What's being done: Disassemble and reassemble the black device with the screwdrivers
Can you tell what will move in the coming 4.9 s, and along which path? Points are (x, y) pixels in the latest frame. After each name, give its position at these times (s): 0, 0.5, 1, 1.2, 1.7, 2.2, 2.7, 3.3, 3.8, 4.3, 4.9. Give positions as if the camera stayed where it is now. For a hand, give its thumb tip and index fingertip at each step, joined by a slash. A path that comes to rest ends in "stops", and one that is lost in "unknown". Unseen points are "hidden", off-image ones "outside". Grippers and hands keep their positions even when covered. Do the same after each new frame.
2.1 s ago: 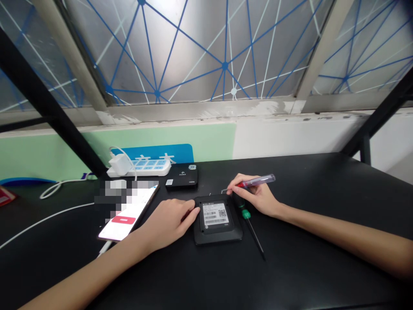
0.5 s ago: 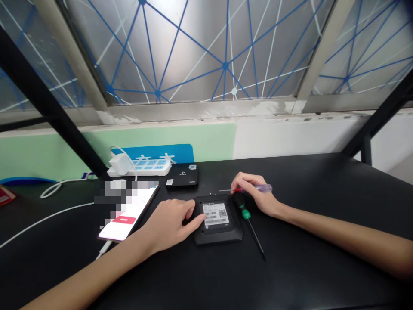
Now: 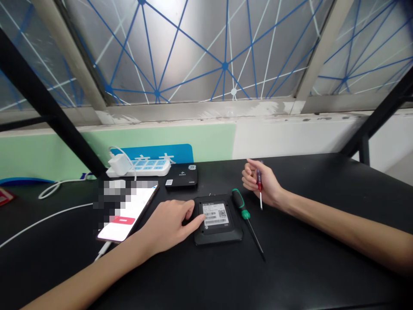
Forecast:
purple and red screwdriver: (260, 185) (245, 183) hidden hidden hidden hidden hidden hidden hidden hidden (252, 204)
green and black screwdriver: (246, 215) (246, 215) (246, 215) (246, 215) (246, 215) (246, 215) (246, 215) (246, 215) (246, 215) (248, 214) (244, 205)
black device cover with white label: (216, 216) (216, 216) (216, 216) (216, 217) (214, 221) (215, 229) (214, 220) stops
black device case shell: (218, 240) (218, 240) (218, 240) (218, 242) (213, 247) (216, 257) (219, 244) (213, 246) stops
left hand: (202, 216)/(184, 222) (202, 217)/(184, 222) (202, 219)/(184, 222) (201, 220)/(183, 222) (195, 223)/(183, 223) (196, 219)/(194, 216) (200, 210)/(195, 204) (196, 208)/(195, 203) stops
right hand: (247, 161)/(253, 175) (234, 181)/(235, 186) (233, 185)/(230, 190) (231, 186)/(229, 190) (232, 189)/(228, 194) (234, 189)/(230, 194) (231, 186)/(230, 194) (233, 186)/(230, 192) (235, 192)/(234, 193) (231, 195)/(231, 197) (232, 181)/(229, 182)

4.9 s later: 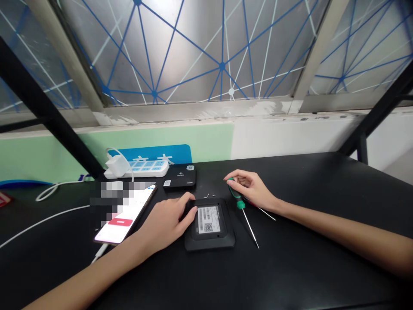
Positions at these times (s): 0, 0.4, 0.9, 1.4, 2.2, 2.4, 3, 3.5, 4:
green and black screwdriver: (241, 205) (240, 199) (243, 184) (252, 187) (237, 176) stops
left hand: (195, 208)/(194, 204) (194, 208)/(194, 204) (195, 207)/(196, 201) (206, 228)/(212, 204) (208, 238)/(213, 204) (208, 238)/(213, 204) (206, 236)/(211, 202) stops
right hand: (229, 181)/(226, 182) (231, 175)/(228, 177) (237, 165)/(232, 167) (237, 167)/(236, 170) (240, 163)/(239, 169) (232, 173)/(235, 169) (235, 171)/(239, 172) stops

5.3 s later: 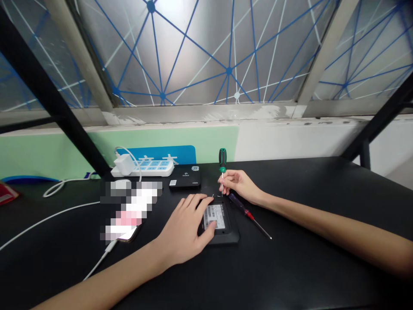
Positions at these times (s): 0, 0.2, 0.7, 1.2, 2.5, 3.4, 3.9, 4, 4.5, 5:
green and black screwdriver: (223, 170) (222, 170) (225, 169) (226, 171) (228, 171) (232, 169) (245, 171) (249, 176) (259, 197) (263, 211)
left hand: (213, 222)/(215, 201) (212, 221)/(215, 200) (212, 225)/(216, 200) (213, 224)/(217, 201) (212, 224)/(215, 199) (211, 221)/(214, 203) (209, 219)/(212, 205) (210, 219)/(213, 204) (211, 218)/(213, 202) (208, 212)/(210, 200)
right hand: (219, 181)/(221, 184) (219, 180)/(221, 184) (219, 179)/(220, 183) (219, 184)/(222, 187) (220, 184)/(222, 187) (223, 180)/(224, 184) (238, 162)/(234, 166) (240, 160)/(242, 176) (236, 192)/(233, 185) (239, 193)/(238, 190)

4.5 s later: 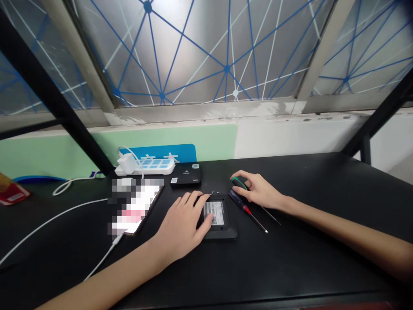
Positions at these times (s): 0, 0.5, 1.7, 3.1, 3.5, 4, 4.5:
green and black screwdriver: (252, 193) (258, 211) stops
black device cover with white label: (214, 215) (213, 215) (213, 215) (213, 215) (213, 216) (216, 196) (216, 177)
left hand: (210, 214)/(212, 198) (208, 208)/(209, 197) (193, 198)/(193, 203) (191, 202)/(187, 207) (191, 202)/(187, 207) (187, 204)/(185, 208) (192, 204)/(186, 213)
right hand: (235, 188)/(232, 182) (238, 190)/(237, 187) (236, 196)/(231, 192) (228, 247)/(209, 201) (229, 246)/(210, 203) (230, 216)/(220, 190) (224, 189)/(220, 173)

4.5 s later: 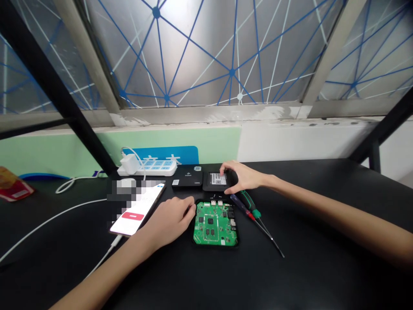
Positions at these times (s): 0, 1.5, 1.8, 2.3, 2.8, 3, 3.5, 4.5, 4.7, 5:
green circuit board: (215, 224) (215, 224) (218, 221) (219, 220) (217, 215) (218, 213) (235, 185) (236, 197) (239, 196) (239, 195)
black device case shell: (216, 246) (216, 246) (216, 246) (221, 240) (220, 238) (220, 237) (217, 221) stops
right hand: (227, 193)/(223, 176) (230, 218)/(230, 212) (232, 214)/(233, 213) (234, 211)/(236, 212) (231, 209)/(230, 209) (231, 209)/(229, 207) (237, 189)/(238, 191) (241, 198)/(241, 199) stops

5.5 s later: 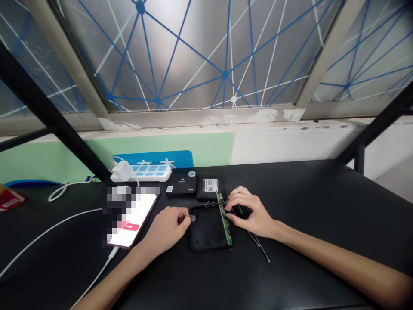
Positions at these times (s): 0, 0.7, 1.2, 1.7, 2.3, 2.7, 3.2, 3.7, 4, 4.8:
black device cover with white label: (210, 186) (210, 186) (210, 186) (210, 186) (210, 186) (210, 186) (211, 187) (227, 208) (219, 223) (214, 229)
green circuit board: (224, 219) (223, 222) (215, 229) (214, 232) (214, 232) (214, 232) (214, 232) (214, 232) (214, 232) hidden
right hand: (229, 214)/(229, 214) (227, 218)/(228, 217) (225, 222)/(227, 220) (226, 218)/(226, 221) (228, 210)/(225, 211) (218, 198)/(211, 180) (215, 201)/(209, 180) (235, 232)/(224, 200) (230, 253)/(218, 216) (224, 264)/(214, 222)

